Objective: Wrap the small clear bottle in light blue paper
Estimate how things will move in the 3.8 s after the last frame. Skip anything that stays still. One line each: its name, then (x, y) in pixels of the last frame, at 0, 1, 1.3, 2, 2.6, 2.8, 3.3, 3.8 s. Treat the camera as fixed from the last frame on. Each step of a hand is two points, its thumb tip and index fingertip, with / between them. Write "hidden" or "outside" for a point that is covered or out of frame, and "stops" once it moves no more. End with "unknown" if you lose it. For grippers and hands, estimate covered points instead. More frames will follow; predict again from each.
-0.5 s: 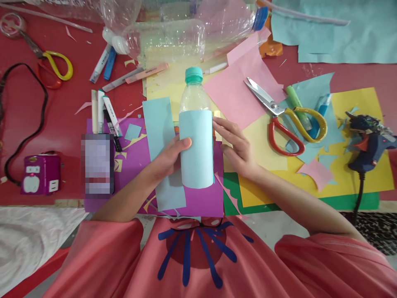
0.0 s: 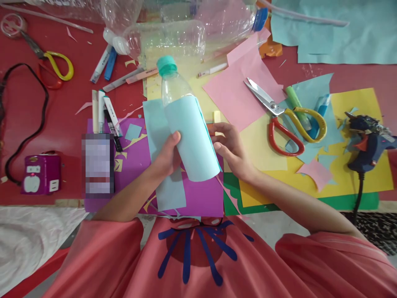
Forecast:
small clear bottle with green cap and light blue wrap: (189, 125) (232, 120) (225, 119) (229, 121) (229, 119) (229, 119) (235, 117) (217, 117)
left hand: (179, 133)/(200, 131) (206, 156)/(206, 122) (200, 150)/(199, 122) (204, 152)/(199, 127) (202, 150)/(200, 125) (202, 149)/(200, 124) (199, 154)/(205, 124) (197, 144)/(200, 116)
right hand: (214, 145)/(210, 129) (224, 133)/(213, 122) (236, 123)/(222, 119) (221, 134)/(220, 123) (239, 121)/(224, 126) (237, 121)/(224, 127) (240, 117)/(226, 120) (227, 133)/(215, 116)

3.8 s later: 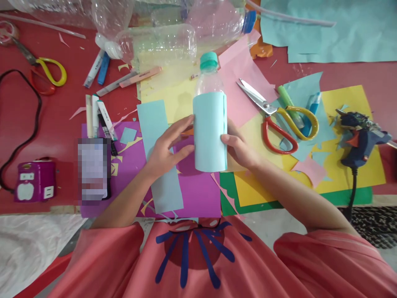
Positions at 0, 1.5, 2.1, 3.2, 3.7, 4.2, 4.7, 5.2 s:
small clear bottle with green cap and light blue wrap: (210, 118) (209, 97) stops
light blue paper strip: (154, 146) (173, 159) (178, 167) (191, 163) (190, 122) (203, 138) (203, 155) (203, 157)
left hand: (191, 146)/(193, 118) (157, 116)/(150, 111) (165, 118)/(157, 120) (169, 125)/(167, 124) (182, 134)/(178, 121) (204, 143)/(191, 127) (203, 133)/(198, 126) (199, 136)/(196, 130)
right hand: (220, 134)/(209, 117) (203, 159)/(181, 157) (194, 173)/(180, 172) (201, 157)/(202, 162) (202, 151)/(212, 154) (212, 129)/(220, 136) (209, 132)/(219, 141) (210, 133)/(216, 139)

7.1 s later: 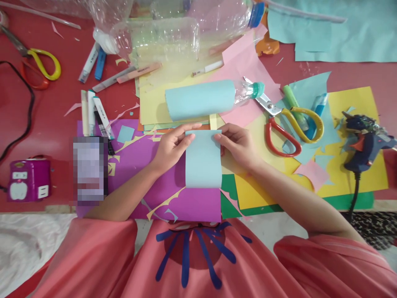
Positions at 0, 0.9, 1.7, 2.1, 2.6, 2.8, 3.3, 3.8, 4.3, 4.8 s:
light blue paper strip: (203, 159) (202, 161) (207, 147) (200, 143) (199, 145) (199, 145) (198, 147) (203, 128) (207, 122) (210, 117)
left hand: (198, 136)/(202, 129) (200, 138)/(204, 136) (200, 143)/(202, 124) (188, 136)/(195, 125) (186, 137)/(196, 128) (185, 136)/(197, 128) (186, 138)/(197, 131) (179, 125)/(174, 107) (174, 120)/(162, 109) (181, 122)/(179, 124)
right hand: (213, 135)/(219, 141) (214, 135)/(218, 144) (226, 124)/(228, 136) (220, 130)/(226, 140) (218, 134)/(224, 143) (217, 134)/(223, 143) (216, 136)/(228, 147) (233, 120)/(240, 137) (239, 117)/(243, 134) (243, 112)/(247, 130)

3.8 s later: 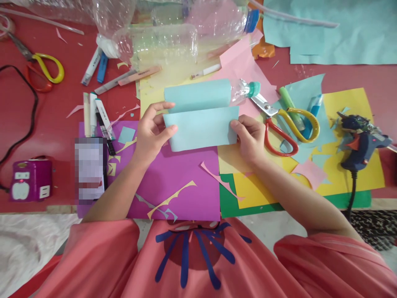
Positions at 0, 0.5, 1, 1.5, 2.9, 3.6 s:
light blue paper strip: (202, 128) (205, 122) (209, 117) (209, 117) (217, 115) (213, 147)
left hand: (178, 125)/(173, 108) (174, 121)/(162, 110) (180, 122)/(178, 125) (178, 123)/(177, 119) (195, 146)/(188, 108) (196, 140)/(202, 126)
right hand: (231, 120)/(238, 137) (236, 117)/(240, 134) (240, 112)/(245, 130) (238, 112)/(242, 129) (249, 105)/(244, 119) (231, 127)/(231, 131)

